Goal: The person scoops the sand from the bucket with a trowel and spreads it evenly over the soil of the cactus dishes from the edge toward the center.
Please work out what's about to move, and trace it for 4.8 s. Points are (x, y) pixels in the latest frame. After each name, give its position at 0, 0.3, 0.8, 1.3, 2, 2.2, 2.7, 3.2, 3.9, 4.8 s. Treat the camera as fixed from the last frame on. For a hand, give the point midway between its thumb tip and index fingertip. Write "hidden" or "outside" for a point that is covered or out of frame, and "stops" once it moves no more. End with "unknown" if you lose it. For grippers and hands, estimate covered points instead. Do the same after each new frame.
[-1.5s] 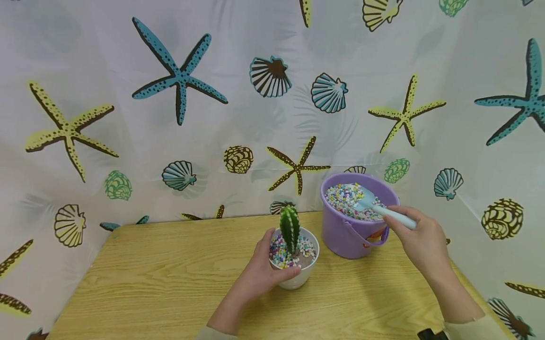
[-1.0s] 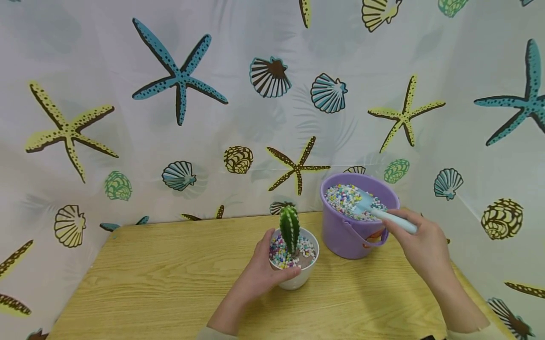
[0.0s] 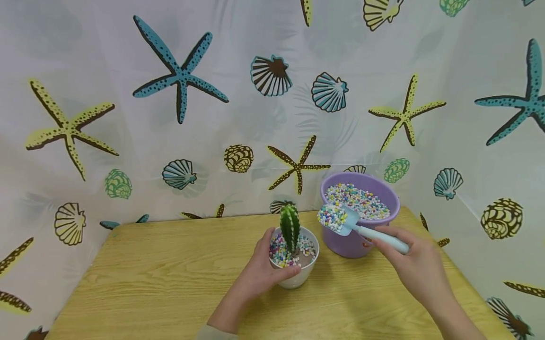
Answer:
light blue plastic trowel: (358, 229) (353, 238) (345, 246) (339, 251) (337, 253) (337, 252) (338, 251) (339, 249) stops
right hand: (349, 227) (345, 235) (338, 243) (332, 247) (331, 250) (331, 250) stops

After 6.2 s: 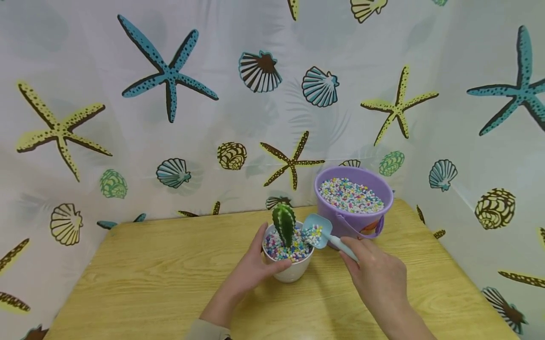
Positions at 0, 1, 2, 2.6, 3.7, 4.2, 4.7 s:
light blue plastic trowel: (330, 238) (329, 235) (329, 232) (328, 232) (331, 231) (336, 227) (349, 212)
right hand: (319, 239) (318, 239) (319, 236) (318, 236) (322, 235) (328, 231) (340, 219)

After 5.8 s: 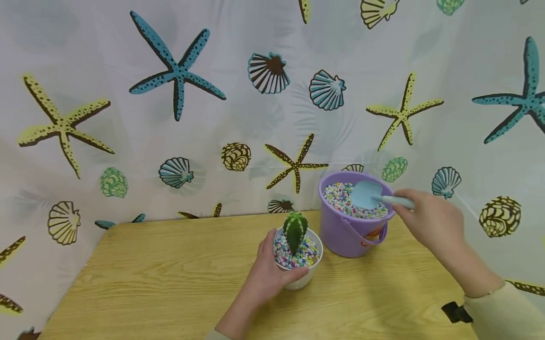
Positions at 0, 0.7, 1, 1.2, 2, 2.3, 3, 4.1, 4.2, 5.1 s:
light blue plastic trowel: (381, 198) (391, 205) (390, 207) (388, 208) (382, 211) (378, 211) (364, 205) (364, 204) (365, 204) (369, 200)
right hand: (366, 198) (375, 199) (374, 200) (372, 201) (362, 206) (357, 206) (344, 200) (344, 199) (345, 199) (353, 196)

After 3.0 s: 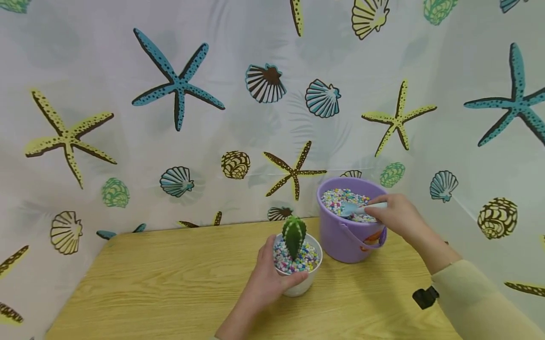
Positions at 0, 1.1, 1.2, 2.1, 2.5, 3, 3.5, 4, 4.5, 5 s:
light blue plastic trowel: (363, 209) (363, 208) (363, 208) (367, 204) (371, 207) (374, 210) (373, 213) (373, 214) (374, 214) (370, 218)
right hand: (343, 205) (343, 204) (344, 203) (351, 200) (355, 204) (357, 207) (358, 209) (357, 210) (360, 212) (357, 215)

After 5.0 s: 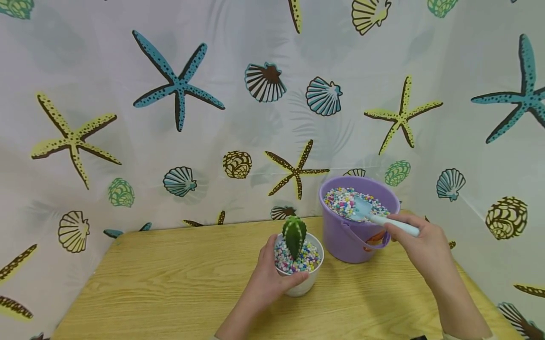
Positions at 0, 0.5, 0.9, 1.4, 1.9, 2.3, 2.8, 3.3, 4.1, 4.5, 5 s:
light blue plastic trowel: (372, 218) (365, 224) (357, 232) (348, 242) (345, 248) (341, 252) (340, 253) (342, 251) (342, 247) stops
right hand: (359, 215) (354, 221) (349, 228) (342, 236) (337, 241) (334, 245) (334, 246) (334, 243) stops

